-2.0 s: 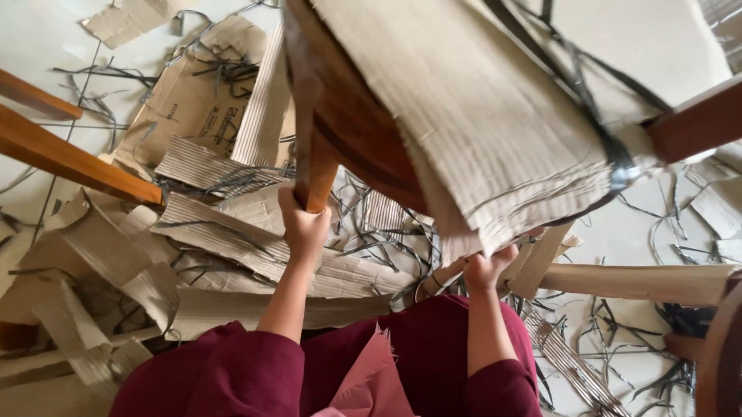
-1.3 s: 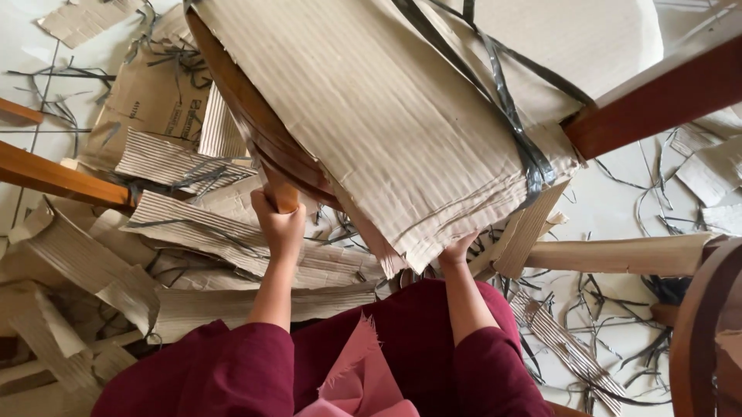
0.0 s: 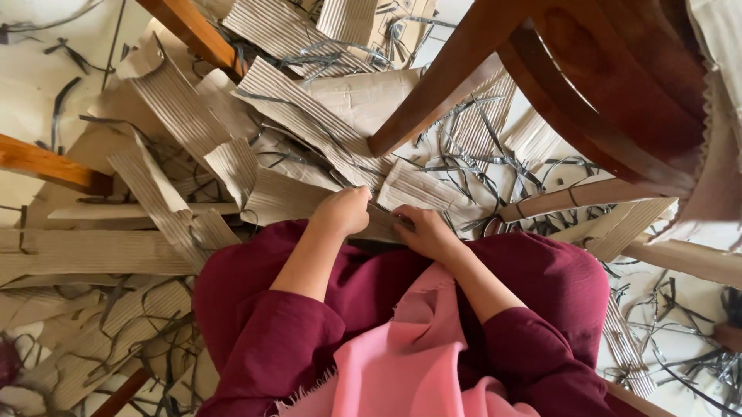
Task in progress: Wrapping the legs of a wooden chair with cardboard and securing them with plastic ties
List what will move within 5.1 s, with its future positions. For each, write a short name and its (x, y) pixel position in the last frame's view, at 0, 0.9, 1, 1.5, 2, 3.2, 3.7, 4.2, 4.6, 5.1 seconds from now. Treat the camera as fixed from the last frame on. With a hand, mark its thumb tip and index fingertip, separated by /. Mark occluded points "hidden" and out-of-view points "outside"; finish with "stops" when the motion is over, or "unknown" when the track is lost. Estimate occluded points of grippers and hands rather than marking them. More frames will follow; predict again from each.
corrugated cardboard wrapping piece: (423, 192) (431, 191) (427, 189) (437, 191) (477, 210) (447, 185) (433, 145) (433, 103) (433, 108) (472, 147)
left hand: (358, 208)/(363, 202) (359, 212)/(347, 208) (373, 204)/(368, 212) (417, 204)/(410, 210) (454, 217)/(437, 215) (382, 178)/(372, 170) (440, 144)/(417, 119) (444, 100)/(435, 50) (469, 114)/(443, 81) (515, 155)/(477, 113)
right hand: (394, 229)/(391, 213) (406, 214)/(405, 205) (412, 209)/(410, 208) (437, 217)/(434, 213) (536, 211)/(583, 212) (523, 202)/(569, 190) (429, 171)/(433, 171) (441, 138)/(438, 138) (412, 150)/(425, 120) (425, 154)/(438, 143)

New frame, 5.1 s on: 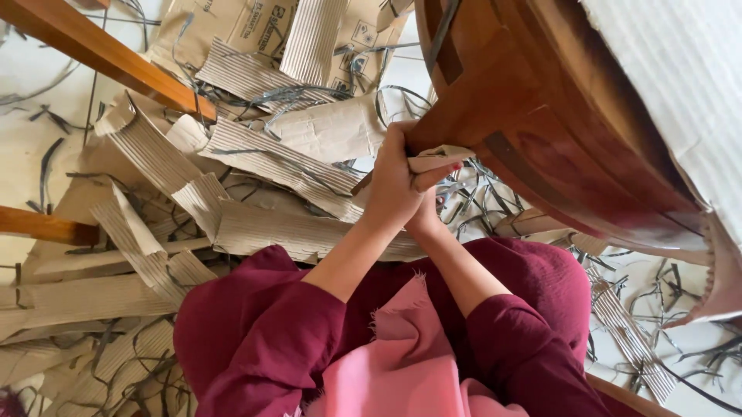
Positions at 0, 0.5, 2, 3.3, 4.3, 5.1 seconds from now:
corrugated cardboard wrapping piece: (427, 162) (404, 159) (401, 164) (388, 165) stops
black plastic tie: hidden hidden hidden (449, 236) (440, 260) (459, 241)
left hand: (462, 167)/(424, 130) (426, 173)/(412, 122) (392, 145)/(368, 104) (398, 195)/(374, 174) (389, 203)/(380, 223) (375, 196)/(366, 215)
right hand: (390, 172)/(401, 161) (386, 188)/(409, 168) (395, 207)/(401, 206) (459, 227)/(458, 224) (482, 303)/(488, 306) (447, 256)/(446, 252)

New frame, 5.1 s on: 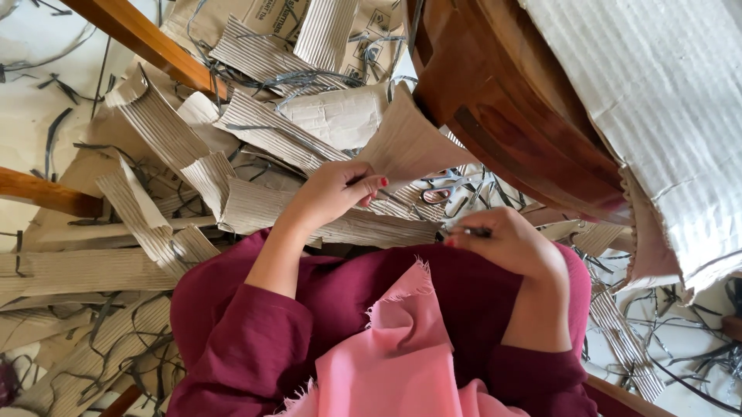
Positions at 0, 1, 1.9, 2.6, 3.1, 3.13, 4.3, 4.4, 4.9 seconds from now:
corrugated cardboard wrapping piece: (402, 147) (402, 147) (411, 159) (412, 131) (410, 135) (409, 136) (393, 123) stops
black plastic tie: (464, 231) hidden (389, 128) (405, 134) (432, 157) (431, 158) (418, 166) (419, 164) (416, 140)
left hand: (385, 180)/(374, 199) (349, 123)/(350, 86) (372, 136)/(375, 143) (407, 157)/(407, 157) (444, 189)/(439, 180) (446, 188)/(443, 181) (433, 164)/(434, 157) (428, 161)/(426, 151) (427, 133)/(428, 125)
right hand: (452, 244)/(450, 241) (457, 132)/(459, 118) (441, 194)/(460, 176) (422, 151)/(448, 161) (443, 167)/(459, 179) (445, 167)/(458, 179) (433, 162)/(442, 161) (435, 161)/(439, 165) (446, 161)/(430, 157)

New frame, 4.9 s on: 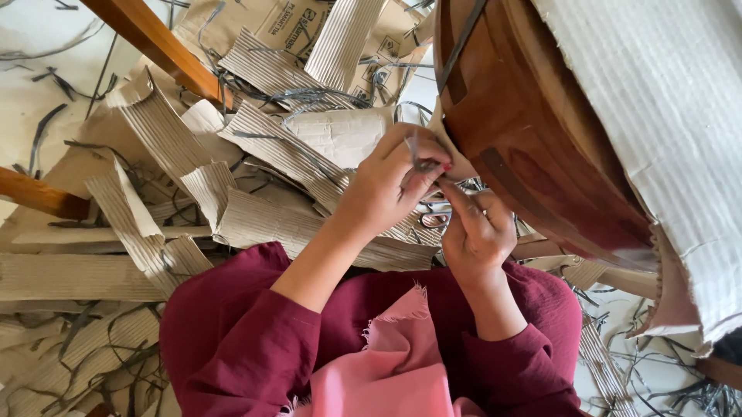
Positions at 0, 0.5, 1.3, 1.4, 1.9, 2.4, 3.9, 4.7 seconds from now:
black plastic tie: (435, 168) (435, 176) (436, 179) (431, 169) (427, 161) (434, 164) (447, 183) (441, 191)
left hand: (450, 164)/(452, 156) (441, 200)/(438, 202) (423, 177)/(420, 198) (416, 161)/(418, 169) (396, 132)/(404, 140) (389, 116)/(398, 117) (442, 184)/(445, 181) (414, 201)/(446, 166)
right hand: (460, 190)/(446, 185) (454, 193)/(444, 197) (449, 200)/(445, 204) (450, 203)/(441, 214) (463, 211)/(453, 225) (472, 169)/(464, 184) (455, 190)/(457, 194) (454, 199)/(435, 191)

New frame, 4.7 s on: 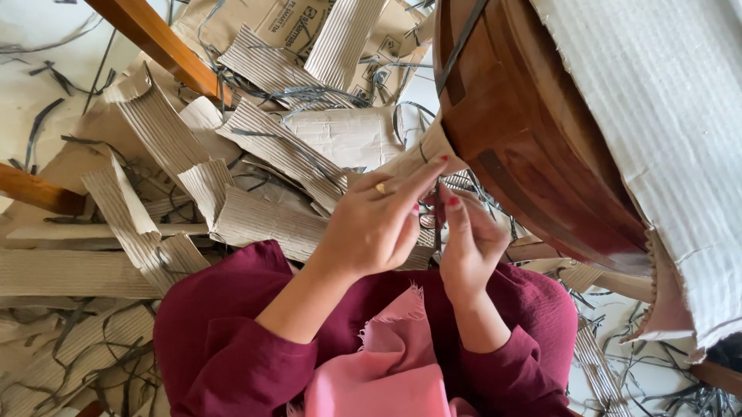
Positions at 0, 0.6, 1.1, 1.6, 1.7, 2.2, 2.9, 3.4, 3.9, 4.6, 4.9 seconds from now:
black plastic tie: (438, 189) (440, 180) (433, 177) (428, 167) stops
black plastic tie: hidden hidden hidden hidden hidden (354, 242) (345, 204) (396, 221) (407, 204) (383, 152) (375, 182)
left hand: (412, 200)/(444, 164) (427, 194)/(401, 133) (417, 171)/(406, 141) (411, 151)/(404, 135) (395, 162)/(390, 135) (352, 253)/(348, 234) (328, 208)/(336, 185) (366, 216)/(366, 232) (355, 211)/(352, 209) (355, 134)/(373, 138) (369, 190)/(373, 202)
right hand: (451, 198)/(433, 190) (444, 188)/(437, 190) (449, 190)/(446, 188) (452, 195)/(449, 199) (441, 212)/(441, 205) (355, 244)/(356, 236) (349, 212)/(342, 202) (422, 228)/(423, 224) (495, 207)/(492, 209) (442, 177)/(451, 183) (429, 192)/(425, 196)

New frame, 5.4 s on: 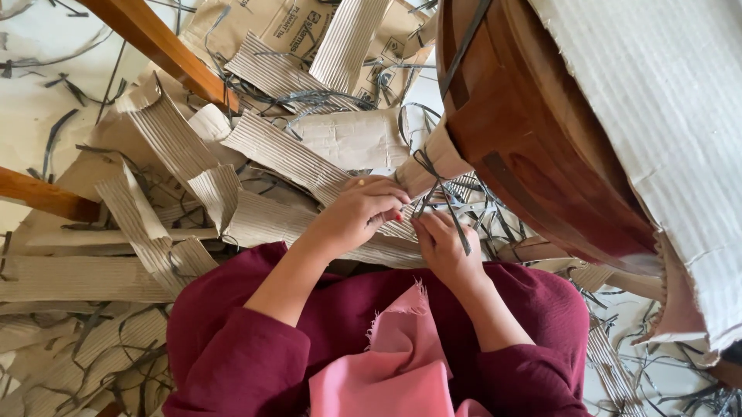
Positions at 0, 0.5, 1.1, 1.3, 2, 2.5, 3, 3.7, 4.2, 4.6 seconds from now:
black plastic tie: (408, 211) (406, 212) (405, 201) (400, 199) (395, 199) (393, 196) (398, 186) (402, 188) (407, 196) (412, 202)
left hand: (404, 217)/(400, 215) (405, 211)/(416, 206) (399, 195)/(401, 190) (403, 192)/(405, 184) (382, 198)/(386, 204) (376, 172)/(388, 190) (368, 158)/(385, 171) (399, 188)/(398, 184) (401, 190)/(397, 194) (410, 199)/(405, 202)
right hand: (415, 224)/(418, 223) (401, 232)/(397, 227) (419, 216)/(408, 212) (413, 211)/(402, 205) (401, 212)/(403, 204) (395, 230)/(395, 231) (423, 211)/(418, 217) (414, 210)/(417, 213) (416, 214)/(418, 218) (416, 218)/(418, 222)

